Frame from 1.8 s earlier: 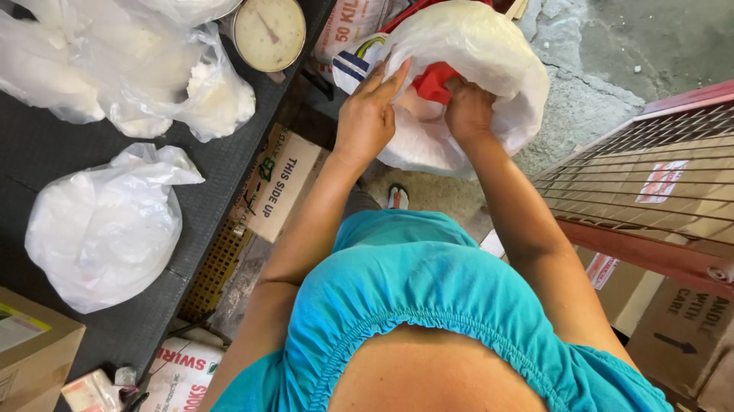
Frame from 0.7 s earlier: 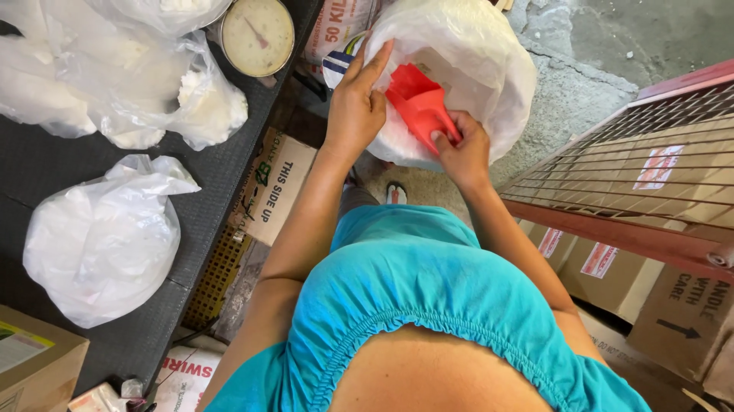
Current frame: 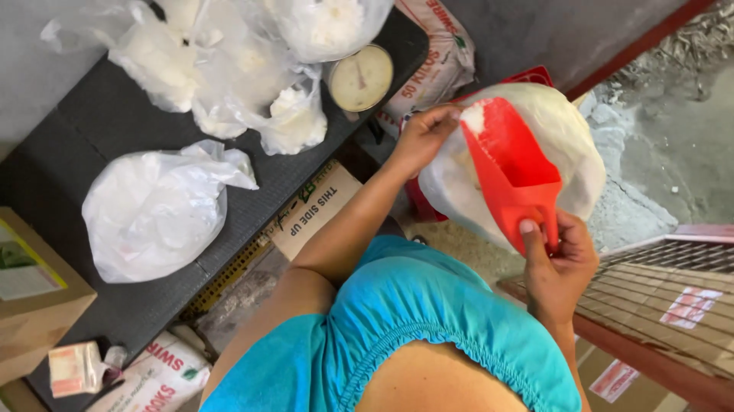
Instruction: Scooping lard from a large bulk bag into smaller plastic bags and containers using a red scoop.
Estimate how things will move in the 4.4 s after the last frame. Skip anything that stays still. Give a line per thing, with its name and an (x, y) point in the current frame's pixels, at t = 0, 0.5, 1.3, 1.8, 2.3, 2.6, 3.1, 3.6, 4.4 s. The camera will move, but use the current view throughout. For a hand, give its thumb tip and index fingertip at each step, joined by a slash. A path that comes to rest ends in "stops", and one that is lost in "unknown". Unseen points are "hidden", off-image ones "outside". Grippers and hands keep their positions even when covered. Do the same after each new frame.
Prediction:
red plastic scoop: (514, 169) (484, 70) (418, 50) (427, 29) (425, 32) (418, 30) (430, 39) stops
left hand: (457, 116)/(468, 114) (444, 167)/(455, 144) (345, 82)/(318, 46) (349, 87)/(316, 44) (347, 84)/(320, 46) (345, 85)/(321, 47) (349, 83)/(328, 42) (347, 90)/(330, 50) (349, 89)/(330, 48)
right hand: (529, 221)/(542, 209) (506, 122)/(520, 104) (478, 78)/(469, 60) (488, 56)/(466, 40) (483, 49)/(459, 38) (474, 48)/(452, 35) (482, 62)/(466, 50) (470, 60)/(453, 50) (490, 57)/(464, 41)

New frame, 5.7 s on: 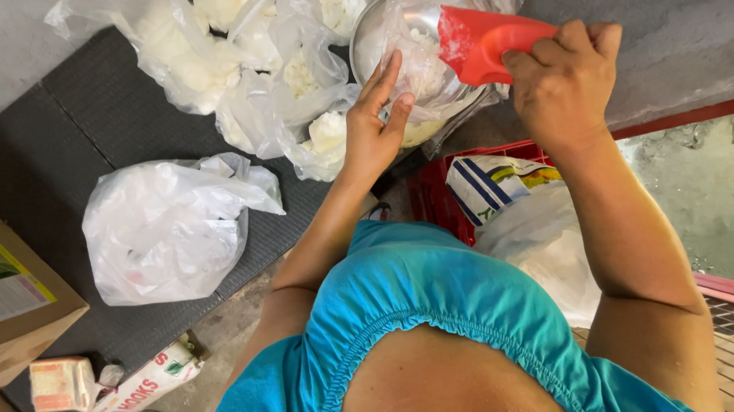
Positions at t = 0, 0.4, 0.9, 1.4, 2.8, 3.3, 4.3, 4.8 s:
red plastic scoop: (490, 46) (493, 42) (523, 66) (601, 173) (523, 181) (529, 174) (531, 178) (577, 218)
left hand: (412, 94)/(398, 53) (411, 89)/(397, 47) (399, 94)/(372, 48) (489, 132)/(452, 81) (527, 149)/(519, 139) (534, 143)/(521, 138) (544, 125)/(532, 114) (550, 132)/(541, 116)
right hand: (533, 76)/(511, 61) (543, 71)/(519, 59) (580, 114)/(567, 91) (620, 224)/(634, 218) (529, 178)/(539, 171) (533, 185)/(544, 171) (534, 192)/(546, 187) (583, 255)/(602, 254)

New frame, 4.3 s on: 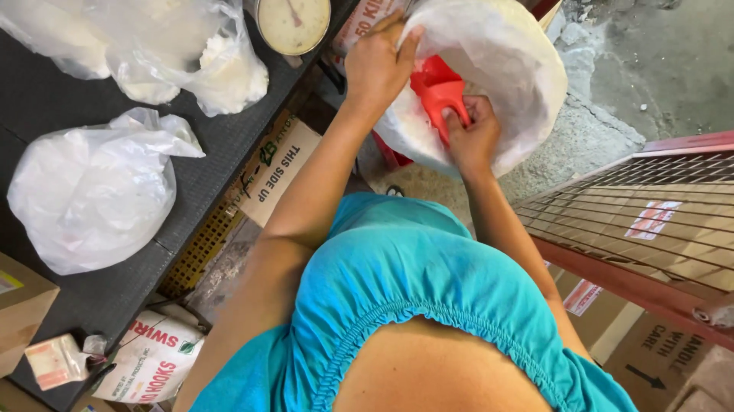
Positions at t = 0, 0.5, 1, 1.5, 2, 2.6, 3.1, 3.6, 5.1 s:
red plastic scoop: (440, 95) (477, 128) (488, 97) outside outside outside outside outside outside
left hand: (419, 30)/(409, 21) (423, 38)/(415, 20) (363, 53)/(361, 29) (244, 25)/outside (239, 26)/outside (252, 19)/outside (254, 25)/outside stops
right hand: (447, 110)/(458, 101) (489, 167)/(508, 161) (508, 142)/(535, 134) (420, 34)/(439, 17) (359, 26)/(371, 2) (376, 11)/outside (378, 5)/outside (382, 2)/outside outside

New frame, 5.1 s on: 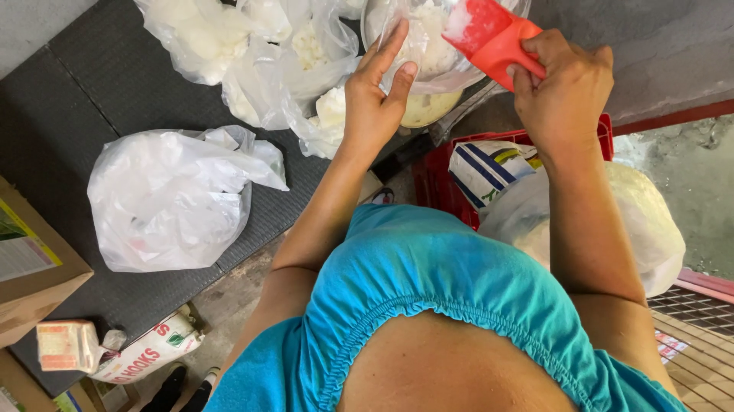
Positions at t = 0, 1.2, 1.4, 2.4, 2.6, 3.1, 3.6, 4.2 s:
red plastic scoop: (493, 39) (489, 33) (500, 43) (564, 211) (528, 197) (477, 164) (507, 157) (489, 191)
left hand: (413, 66)/(403, 24) (415, 70)/(404, 27) (416, 71)/(404, 26) (488, 146)/(487, 109) (486, 153)/(503, 134) (425, 162)/(475, 126) (426, 155)/(468, 121) (440, 170)/(479, 146)
right hand: (524, 75)/(531, 58) (523, 66)/(509, 62) (528, 78)/(518, 65) (588, 245)/(605, 238) (538, 223)/(561, 193) (498, 164)/(497, 160) (505, 167)/(511, 159) (498, 200)/(502, 184)

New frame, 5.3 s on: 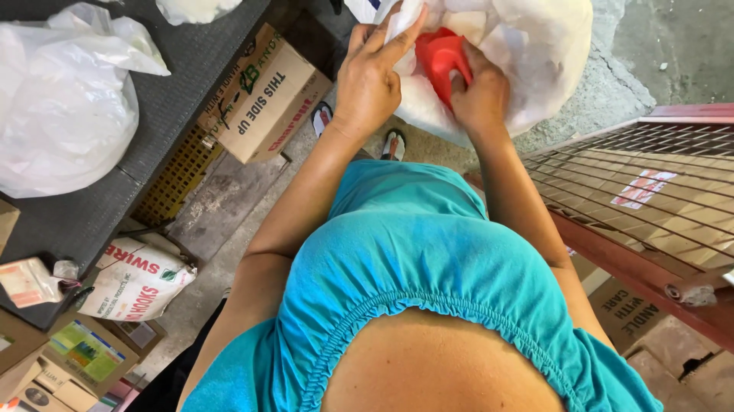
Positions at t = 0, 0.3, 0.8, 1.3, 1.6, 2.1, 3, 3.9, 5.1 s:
red plastic scoop: (443, 62) (450, 67) (469, 56) (473, 33) (436, 43) (452, 21) (459, 35) (443, 58) (462, 65)
left hand: (382, 73)/(427, 11) (382, 68)/(426, 11) (375, 65)/(423, 5) (380, 68)/(429, 8) (384, 67)/(430, 5) (375, 64)/(413, 4) (376, 69)/(416, 18) (380, 70)/(422, 23) (384, 73)/(428, 26)
right hand: (456, 73)/(466, 36) (478, 67)/(496, 45) (495, 64)/(505, 52) (471, 40)/(481, 6) (431, 67)/(438, 30) (476, 34)/(466, 7) (485, 44)/(476, 30) (455, 70)/(461, 50) (478, 73)/(489, 54)

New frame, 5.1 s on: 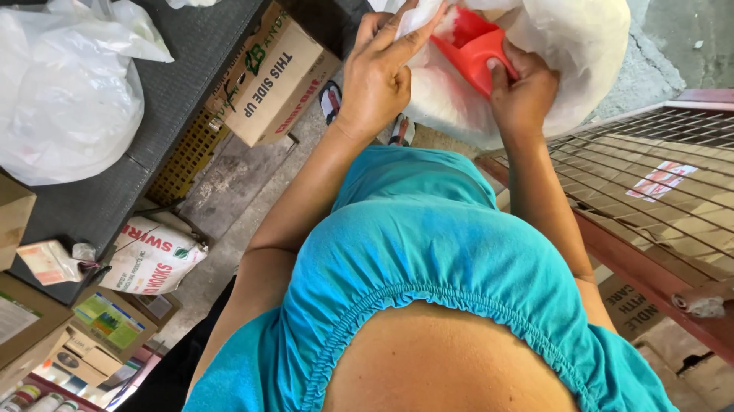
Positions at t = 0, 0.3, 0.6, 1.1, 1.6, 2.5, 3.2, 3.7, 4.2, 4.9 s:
red plastic scoop: (475, 51) (461, 35) (460, 36) (479, 50) (477, 53) (457, 2) outside outside outside outside
left hand: (392, 64)/(440, 13) (394, 69)/(443, 10) (397, 66)/(444, 11) (392, 68)/(438, 12) (392, 44)/outside (376, 68)/(375, 20) outside outside outside outside
right hand: (492, 60)/(505, 38) (471, 49)/(478, 25) (471, 49)/(479, 24) (497, 58)/(510, 34) (502, 77)/(519, 51) (512, 60)/(540, 10) outside outside outside outside

